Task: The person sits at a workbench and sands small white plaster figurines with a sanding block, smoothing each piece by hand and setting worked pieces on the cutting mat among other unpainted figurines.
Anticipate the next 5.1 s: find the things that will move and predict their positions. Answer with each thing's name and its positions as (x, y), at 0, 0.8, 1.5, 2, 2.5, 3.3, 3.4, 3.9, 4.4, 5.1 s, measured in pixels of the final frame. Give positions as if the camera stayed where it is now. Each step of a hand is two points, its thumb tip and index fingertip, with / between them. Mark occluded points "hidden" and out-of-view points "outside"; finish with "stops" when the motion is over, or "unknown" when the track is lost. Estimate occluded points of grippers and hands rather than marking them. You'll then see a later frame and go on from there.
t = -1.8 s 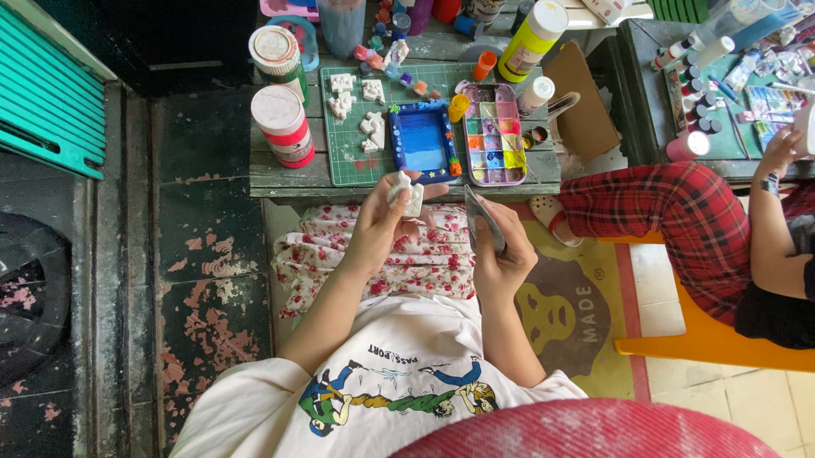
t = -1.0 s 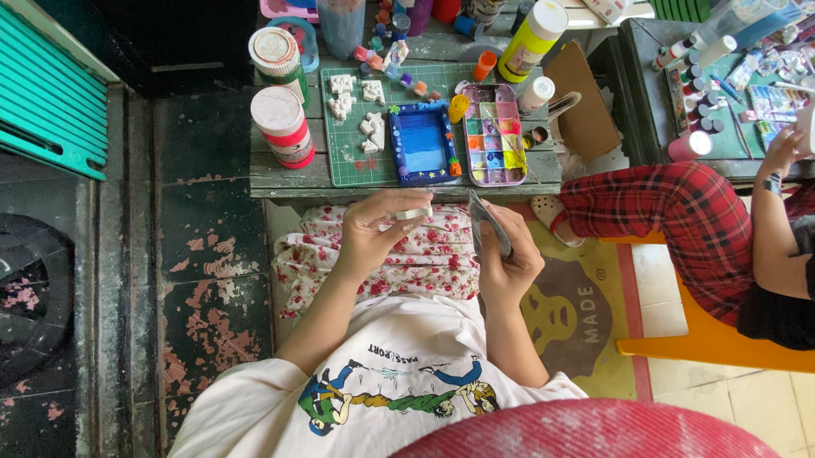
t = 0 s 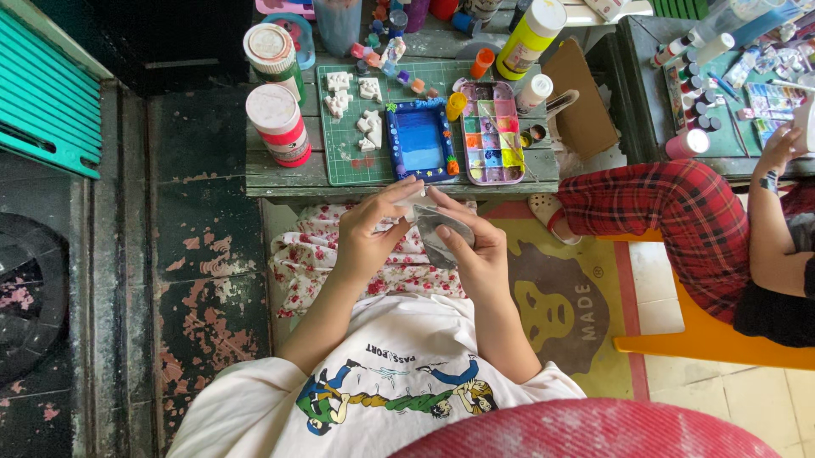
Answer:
larger white plaster figurine: (413, 200) (404, 205) (388, 201) (386, 199) (383, 202) (383, 199) (384, 194) (387, 190) stops
gray folded sandpaper: (442, 237) (434, 237) (402, 231) (397, 231) (398, 224) (381, 244) (402, 229) (404, 200) (403, 194) (408, 189)
left hand: (415, 216)/(402, 210) (393, 204)/(412, 169) (382, 193)/(398, 182) (378, 193)/(397, 184) (358, 190)/(390, 188) (359, 183)/(391, 175) (360, 185)/(387, 164) (371, 180)/(387, 160) (379, 185)/(393, 164) (377, 184)/(393, 163)
right hand: (441, 232)/(437, 211) (441, 221)/(436, 203) (413, 243)/(402, 234) (416, 243)/(399, 233) (413, 238)/(406, 229) (405, 256)/(385, 248) (419, 242)/(406, 233) (418, 222)/(402, 206) (416, 221)/(400, 202) (422, 212)/(407, 195)

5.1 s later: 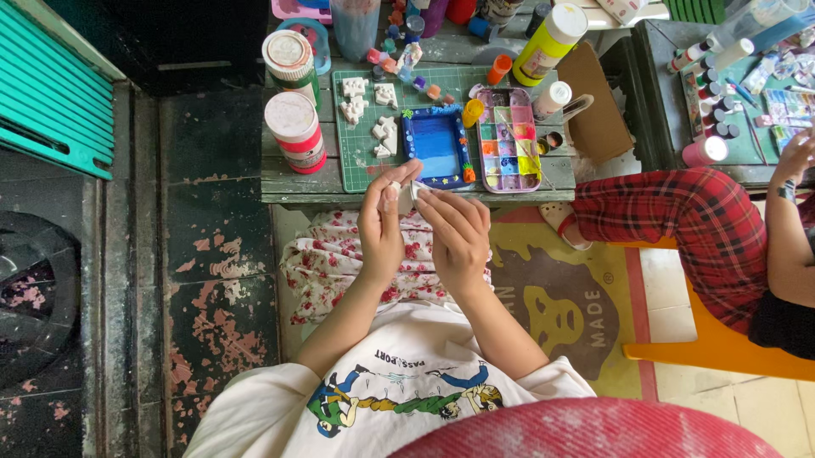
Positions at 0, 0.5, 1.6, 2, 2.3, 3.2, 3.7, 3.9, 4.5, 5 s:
gray folded sandpaper: (422, 195) (403, 203) (396, 195) (415, 180) (402, 194) (470, 199) (464, 216) (463, 219) (443, 228) (447, 224)
left hand: (391, 190)/(406, 168) (383, 191)/(400, 165) (378, 189)/(396, 157) (386, 193)/(397, 157) (381, 192)/(392, 158) (405, 185)/(392, 163) (378, 178)/(405, 171) (382, 179)/(400, 153) (382, 184)/(399, 157) (393, 189)/(396, 154)
right hand: (435, 218)/(421, 202) (418, 227)/(403, 208) (409, 219)/(398, 198) (423, 203)/(412, 185) (415, 212)/(402, 192) (462, 197)/(462, 176) (465, 209)/(470, 190) (465, 212)/(470, 193) (436, 228)/(436, 210) (439, 224)/(441, 205)

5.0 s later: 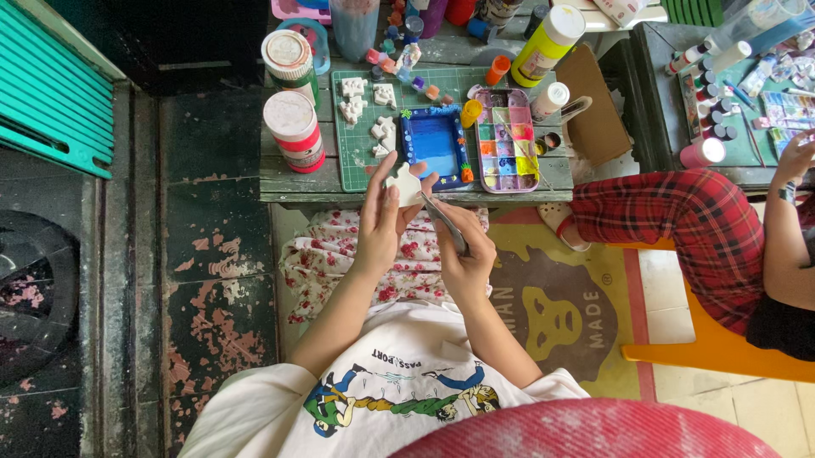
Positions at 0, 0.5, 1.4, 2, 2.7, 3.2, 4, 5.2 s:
larger white plaster figurine: (405, 187) (396, 188) (396, 191) (394, 191) (394, 197) (403, 213) (406, 225) (408, 232)
gray folded sandpaper: (446, 224) (452, 227) (418, 207) (441, 232) (438, 255) (421, 257) (421, 261) (412, 263)
left hand: (392, 189)/(395, 154) (399, 193)/(397, 161) (392, 188)/(398, 164) (395, 174)/(394, 179) (372, 177)/(399, 187) (379, 188)/(431, 193) (394, 210)/(396, 202) (394, 221)/(405, 219)
right hand: (438, 224)/(439, 205) (447, 225)/(447, 206) (428, 232)/(413, 217) (441, 235)/(443, 221) (433, 257)/(431, 244) (420, 255)/(420, 238) (421, 266)/(423, 254) (416, 267)/(410, 259)

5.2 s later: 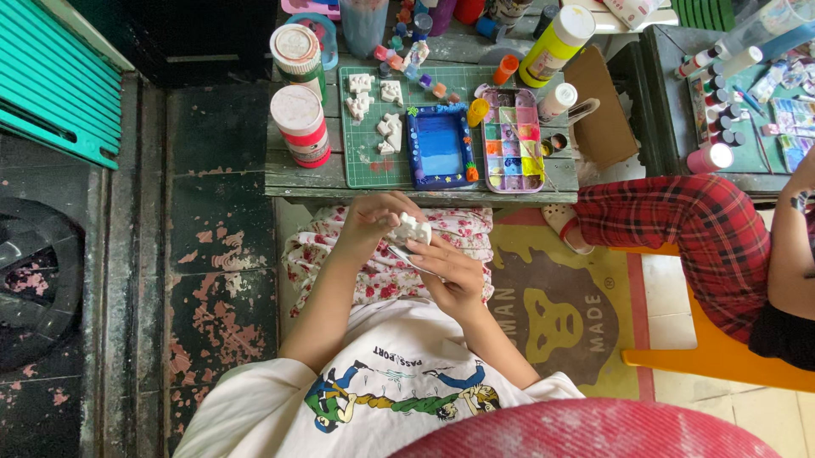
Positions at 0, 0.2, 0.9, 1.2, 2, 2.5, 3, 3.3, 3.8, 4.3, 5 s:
larger white plaster figurine: (411, 230) (418, 220) (395, 211) (398, 212) (397, 209) (398, 213) (403, 216) (403, 217) (400, 217) (397, 220) (357, 175)
gray folded sandpaper: (415, 261) (411, 249) (447, 241) (410, 229) (407, 221) (456, 228) (425, 217) (416, 224) (411, 231) (414, 235) (442, 258)
left hand: (398, 219)/(408, 217) (406, 212)/(412, 203) (383, 188)/(408, 203) (382, 190)/(405, 206) (382, 185)/(404, 202) (400, 199)/(410, 208) (414, 229)/(414, 206) (416, 230)/(413, 208) (415, 229)/(411, 209) (413, 225)/(408, 220) (359, 177)/(355, 161)
right hand: (419, 265)/(413, 257) (421, 259)/(417, 248) (443, 244)/(444, 232) (426, 237)/(415, 225) (429, 231)/(422, 221) (458, 216)/(461, 199) (440, 227)/(430, 213) (435, 235)/(424, 221) (429, 239)/(417, 228) (436, 242)/(426, 232) (434, 254)/(434, 238)

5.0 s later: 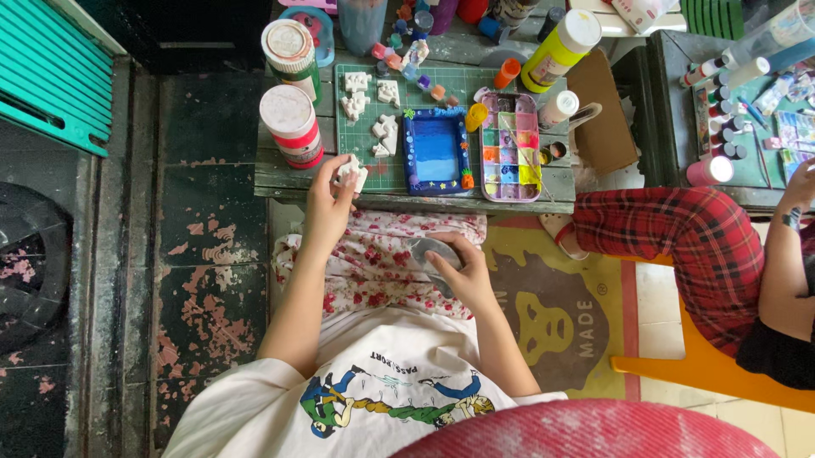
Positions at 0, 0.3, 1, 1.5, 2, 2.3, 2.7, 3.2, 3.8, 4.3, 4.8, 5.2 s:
larger white plaster figurine: (352, 174) (354, 161) (352, 158) stops
gray folded sandpaper: (436, 261) (438, 265) (469, 256) (458, 236) (438, 266) (438, 267) (431, 273) (446, 266) (460, 259) (438, 238) (434, 238) (431, 238)
small white plaster figurine: (381, 150) (381, 150) (381, 154) (407, 189) (409, 214) (407, 222) (396, 220) (389, 224) (408, 226) (417, 229) stops
left hand: (355, 175)/(351, 159) (359, 166)/(348, 143) (382, 176)/(371, 162) (405, 209)/(411, 192) (409, 223)/(410, 205) (418, 231)/(410, 205) (409, 227)/(406, 214) (381, 219)/(403, 228) (411, 236)/(413, 207) stops
right hand: (427, 256)/(429, 240) (432, 259)/(434, 245) (465, 248)/(472, 233) (466, 225)/(475, 211) (443, 262)/(449, 251) (441, 264)/(448, 255) (429, 272)/(439, 263) (450, 259)/(458, 247) (458, 250)/(468, 234) (448, 247)/(444, 242) stops

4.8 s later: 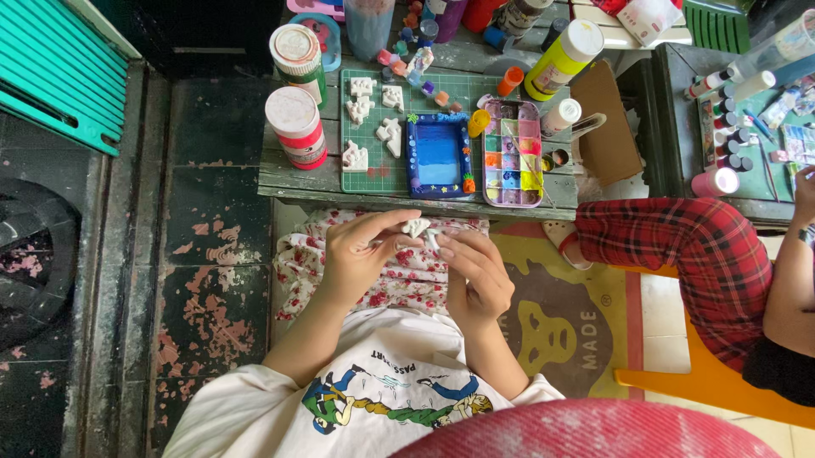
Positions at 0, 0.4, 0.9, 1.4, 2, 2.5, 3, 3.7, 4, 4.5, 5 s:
gray folded sandpaper: (436, 242) (432, 241) (435, 235) (435, 232) (435, 227) (445, 226) (442, 225) (440, 224) stops
small white plaster figurine: (415, 228) (414, 225) (416, 222) (413, 220) (408, 216) (413, 219) (413, 219) (413, 217) (411, 217) (405, 212) (404, 209)
left hand: (408, 235)/(413, 210) (412, 233)/(414, 209) (414, 230)/(415, 207) (412, 229)/(412, 205) (407, 223)/(408, 203) (399, 227)/(409, 202) (401, 229)/(409, 200) (398, 226)/(410, 196) (398, 223)/(410, 196) stops
right hand: (449, 248)/(447, 248) (445, 248)/(441, 248) (448, 246)/(446, 246) (450, 241)/(443, 239) (444, 237)/(441, 235) (456, 243)/(448, 233) (455, 247)/(442, 229) (452, 251)/(437, 231) (454, 246)/(439, 231) (445, 238)/(439, 231) (442, 244)/(430, 231)

